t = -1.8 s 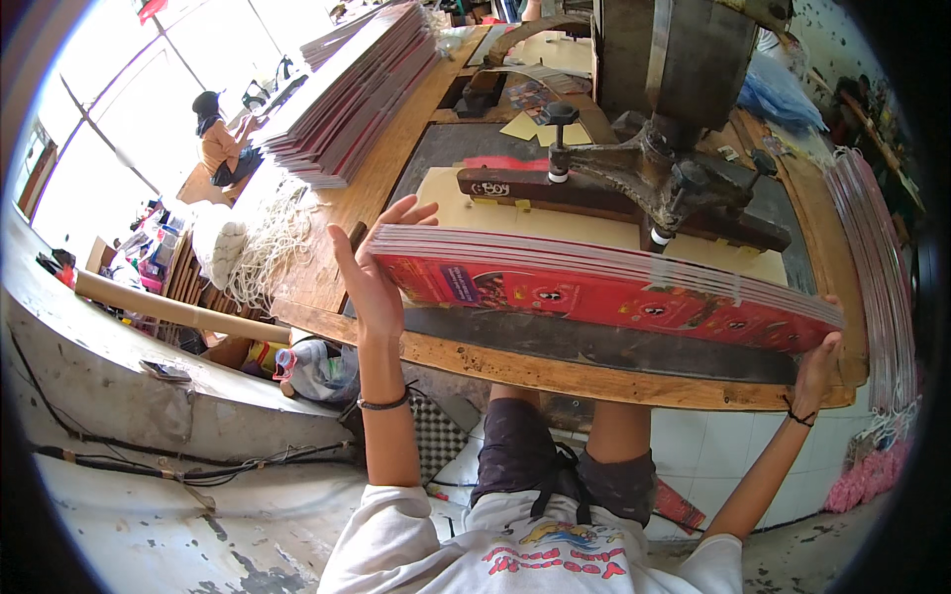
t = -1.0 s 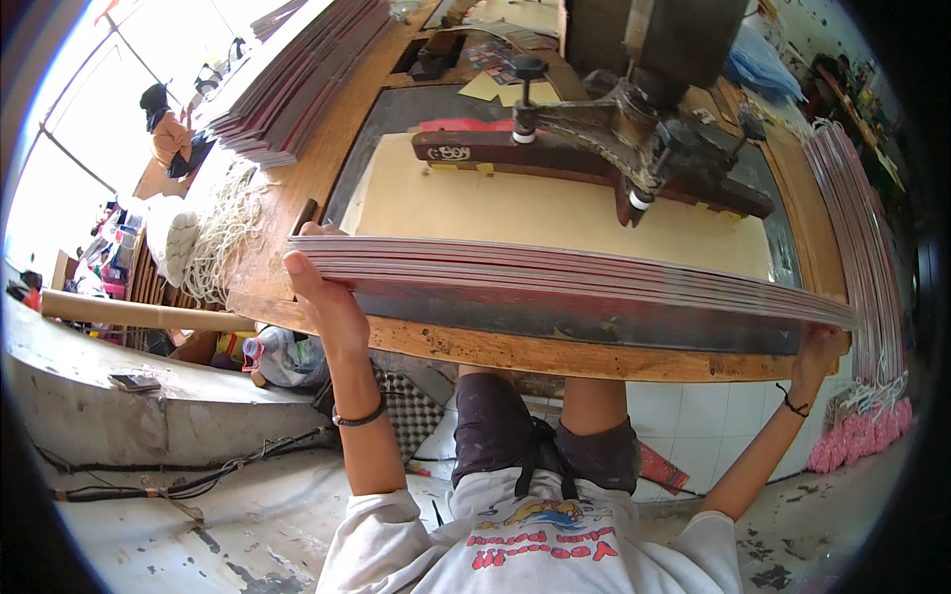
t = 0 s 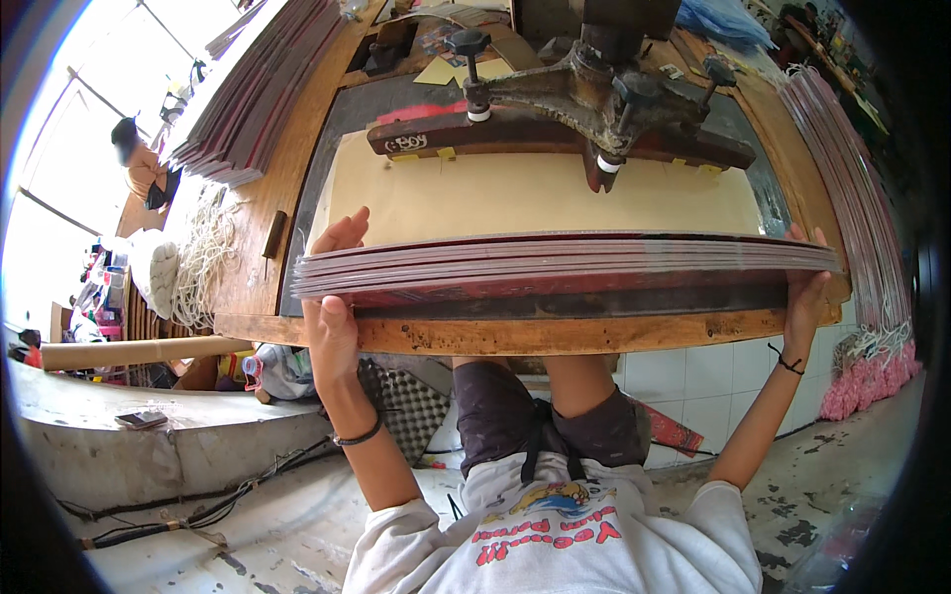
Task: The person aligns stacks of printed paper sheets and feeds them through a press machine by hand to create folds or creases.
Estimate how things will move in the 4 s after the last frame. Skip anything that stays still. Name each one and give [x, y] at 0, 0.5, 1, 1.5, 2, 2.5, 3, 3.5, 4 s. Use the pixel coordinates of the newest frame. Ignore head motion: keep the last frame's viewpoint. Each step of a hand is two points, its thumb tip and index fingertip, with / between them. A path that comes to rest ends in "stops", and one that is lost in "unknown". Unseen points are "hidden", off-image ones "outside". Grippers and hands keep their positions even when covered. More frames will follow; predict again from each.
stack of long red printed sheets: [572, 263] [572, 236] [578, 232] [576, 243] [576, 251] [584, 244] [570, 239] stops
left hand: [332, 306]/[347, 221] [391, 258]/[341, 225] [364, 253]/[323, 230] [381, 251]/[358, 230] [384, 249]/[343, 229] [381, 260]/[315, 233] [358, 266]/[325, 224] [325, 253]/[322, 224] [327, 252]/[336, 220]
right hand: [830, 273]/[815, 228] [792, 252]/[806, 233] [796, 250]/[811, 234] [798, 259]/[802, 250] [796, 246]/[801, 231] [821, 262]/[827, 249] [822, 277]/[812, 261] [804, 263]/[810, 245] [794, 251]/[809, 243]

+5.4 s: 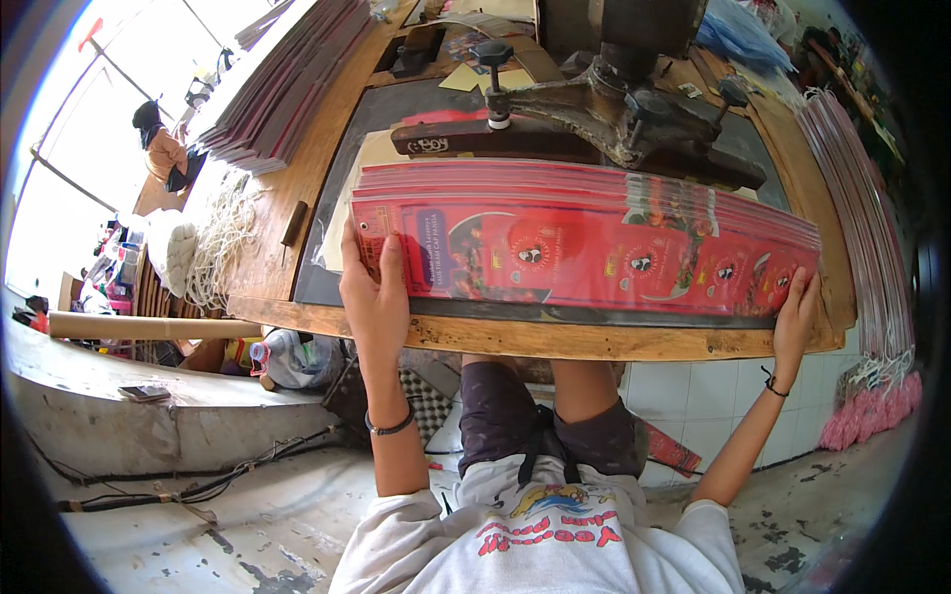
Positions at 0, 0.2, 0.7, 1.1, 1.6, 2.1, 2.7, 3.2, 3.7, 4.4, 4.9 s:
stack of long red printed sheets: [587, 244] [589, 242] [594, 242] [591, 243] [603, 241] [597, 240] [592, 250] [586, 266] [583, 269] [584, 269] [583, 280]
left hand: [384, 235]/[360, 210] [395, 240]/[358, 220] [363, 241]/[336, 221] [378, 243]/[355, 219] [497, 244]/[439, 171] [582, 239]/[537, 157] [593, 283]/[539, 165] [590, 299]/[536, 186] [590, 302]/[536, 191] stops
right hand: [802, 270]/[815, 262] [800, 270]/[815, 263] [812, 272]/[824, 260] [795, 273]/[813, 262] [793, 260]/[824, 223] [653, 258]/[695, 174] [651, 270]/[699, 182] [648, 279]/[689, 194] [646, 278]/[687, 198] [648, 276]/[687, 201] [643, 293]/[680, 226]

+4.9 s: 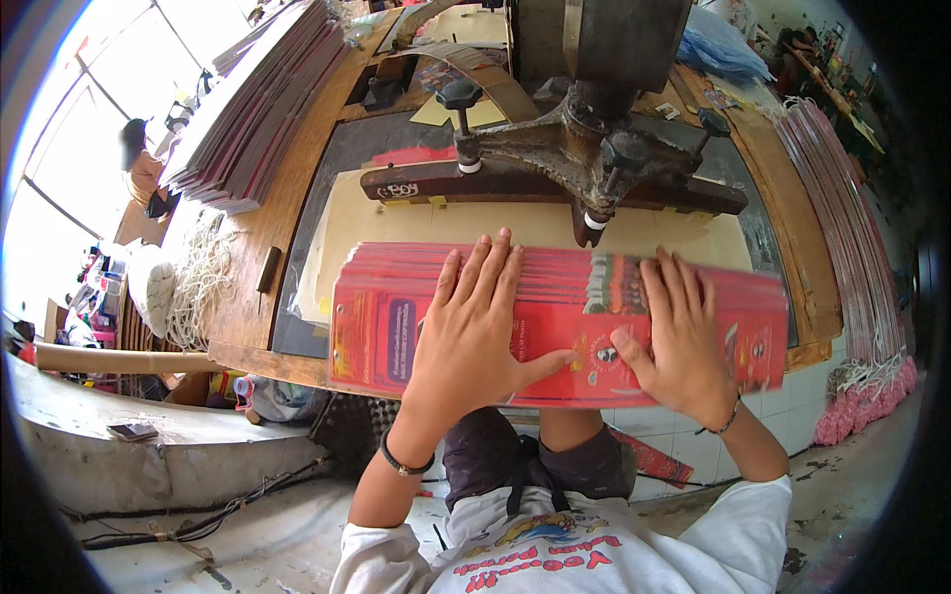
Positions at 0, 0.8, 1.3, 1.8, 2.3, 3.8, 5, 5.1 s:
stack of long red printed sheets: [559, 327] [564, 334] [569, 332] [570, 328] [566, 327] [564, 307] [562, 313] [565, 315]
left hand: [563, 351]/[511, 245] [565, 348]/[511, 254] [569, 352]/[512, 255] [568, 339]/[515, 254] [572, 341]/[519, 247] [573, 329]/[506, 280] [541, 327]/[469, 277] [355, 293]/[304, 258]
right hand: [621, 336]/[659, 264] [617, 346]/[651, 274] [603, 375]/[645, 267] [605, 359]/[641, 273] [637, 349]/[639, 278] [655, 334]/[678, 264] [833, 335]/[799, 305] [831, 336]/[799, 316]

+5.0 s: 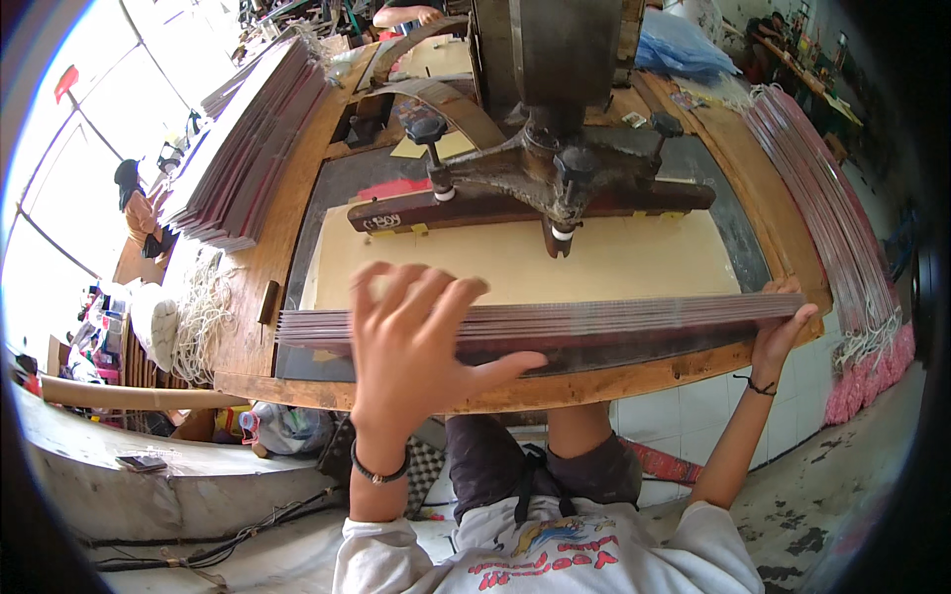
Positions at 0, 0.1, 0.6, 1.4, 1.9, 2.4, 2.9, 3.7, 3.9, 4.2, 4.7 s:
stack of long red printed sheets: [550, 325] [552, 327] [554, 324] [550, 330] [552, 323] [548, 314] [545, 316] [540, 332] [535, 338] [538, 333] [540, 329]
left hand: [518, 334]/[450, 294] [349, 312]/[304, 285] [294, 328]/[332, 298] [357, 354]/[345, 326] [362, 340]/[348, 322] [369, 335]/[354, 315] [365, 337]/[353, 317] [365, 347]/[347, 325] [365, 350]/[344, 329] [363, 349]/[347, 321] [366, 349]/[354, 325]
right hand: [819, 312]/[781, 289] [817, 313]/[783, 300] [810, 319]/[778, 285] [773, 321]/[785, 308] [772, 314]/[786, 301] [775, 308]/[784, 295] [775, 310]/[783, 295] [783, 326]/[790, 313] [784, 327]/[791, 317] [785, 325]/[792, 315] [782, 321]/[788, 310]

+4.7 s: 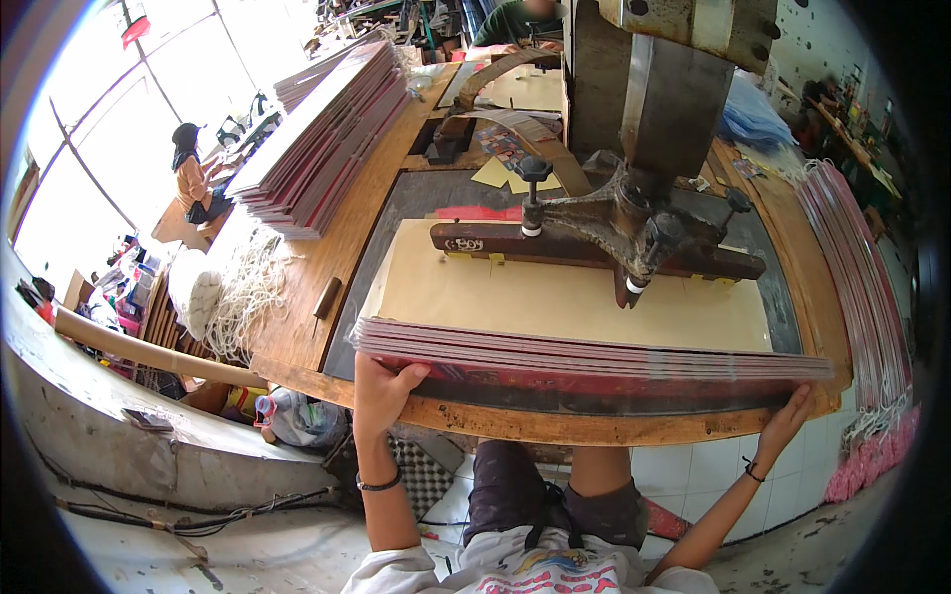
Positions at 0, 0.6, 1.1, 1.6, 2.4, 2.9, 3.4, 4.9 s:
stack of long red printed sheets: [591, 370] [591, 369] [588, 376] [591, 367] [594, 368] [592, 370] [590, 370] [617, 359]
left hand: [430, 363]/[418, 338] [433, 361]/[420, 342] [433, 366]/[408, 335] [431, 364]/[406, 331] [428, 360]/[413, 336] [428, 361]/[413, 335] [428, 360]/[415, 337] [420, 344]/[407, 323]

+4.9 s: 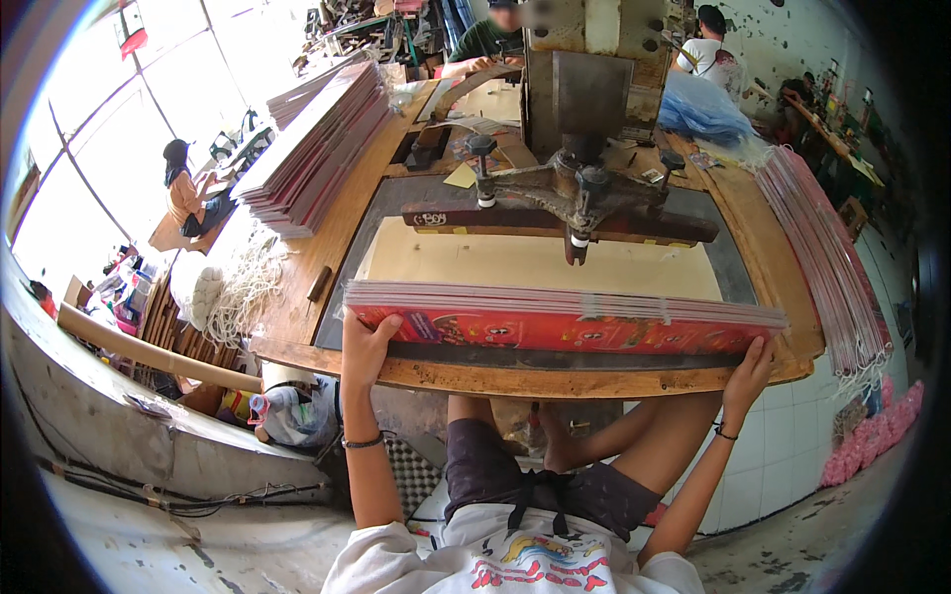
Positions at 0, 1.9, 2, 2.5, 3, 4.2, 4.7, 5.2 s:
stack of long red printed sheets: [571, 319] [576, 325] [574, 325] [569, 325] [567, 322] [579, 339] [554, 343] [548, 337]
left hand: [399, 313]/[388, 297] [397, 316]/[381, 301] [397, 314]/[381, 299] [399, 316]/[384, 302] [397, 316]/[384, 304] [403, 328]/[385, 312] [396, 357]/[373, 330] [386, 330]/[367, 312]
right hand: [761, 339]/[770, 327] [761, 342]/[767, 332] [760, 342]/[766, 331] [761, 342]/[770, 332] [761, 343]/[771, 331] [771, 353]/[776, 343] [772, 351]/[779, 333] [768, 318]/[774, 311]

